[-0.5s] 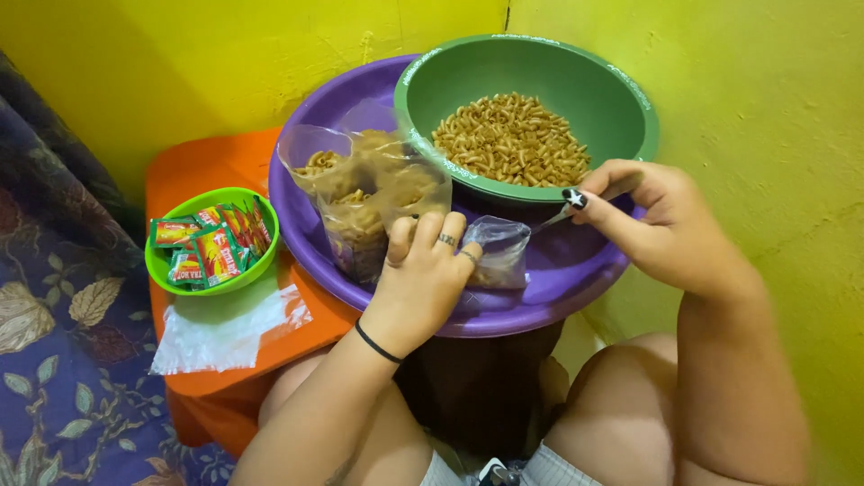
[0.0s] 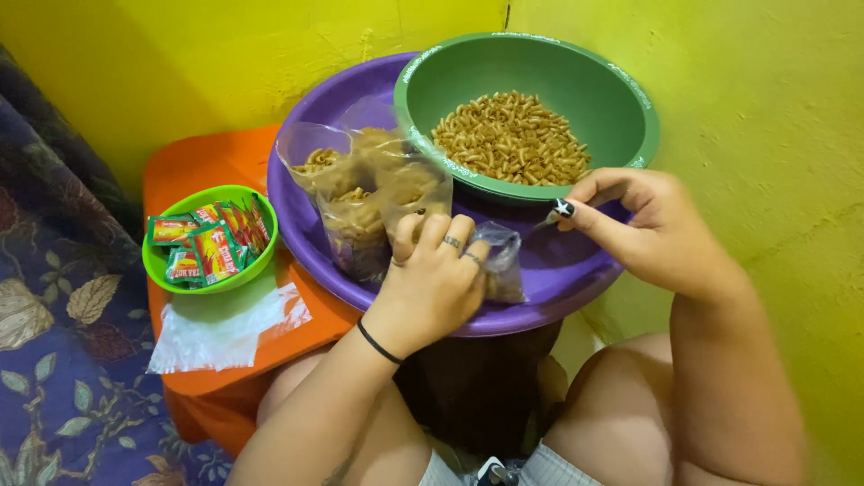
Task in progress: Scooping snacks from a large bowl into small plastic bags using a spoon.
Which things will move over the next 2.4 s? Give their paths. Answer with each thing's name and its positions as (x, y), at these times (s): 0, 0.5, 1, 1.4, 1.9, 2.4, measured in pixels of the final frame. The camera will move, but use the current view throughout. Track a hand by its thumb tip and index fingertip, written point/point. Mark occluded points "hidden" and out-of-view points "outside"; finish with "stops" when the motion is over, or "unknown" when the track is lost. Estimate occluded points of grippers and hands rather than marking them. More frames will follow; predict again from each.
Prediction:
metal spoon: (567, 212) (568, 213) (534, 248) (553, 234) (560, 227) (561, 216)
left hand: (473, 268)/(470, 263) (480, 258)/(482, 256) (490, 265)/(487, 270) (498, 278)/(487, 282) (495, 280)/(484, 279) (474, 270)/(479, 277)
right hand: (562, 211)/(560, 218) (562, 208)/(568, 226) (521, 265)/(512, 256) (532, 249)/(521, 248) (540, 242)/(525, 244) (553, 233)/(553, 241)

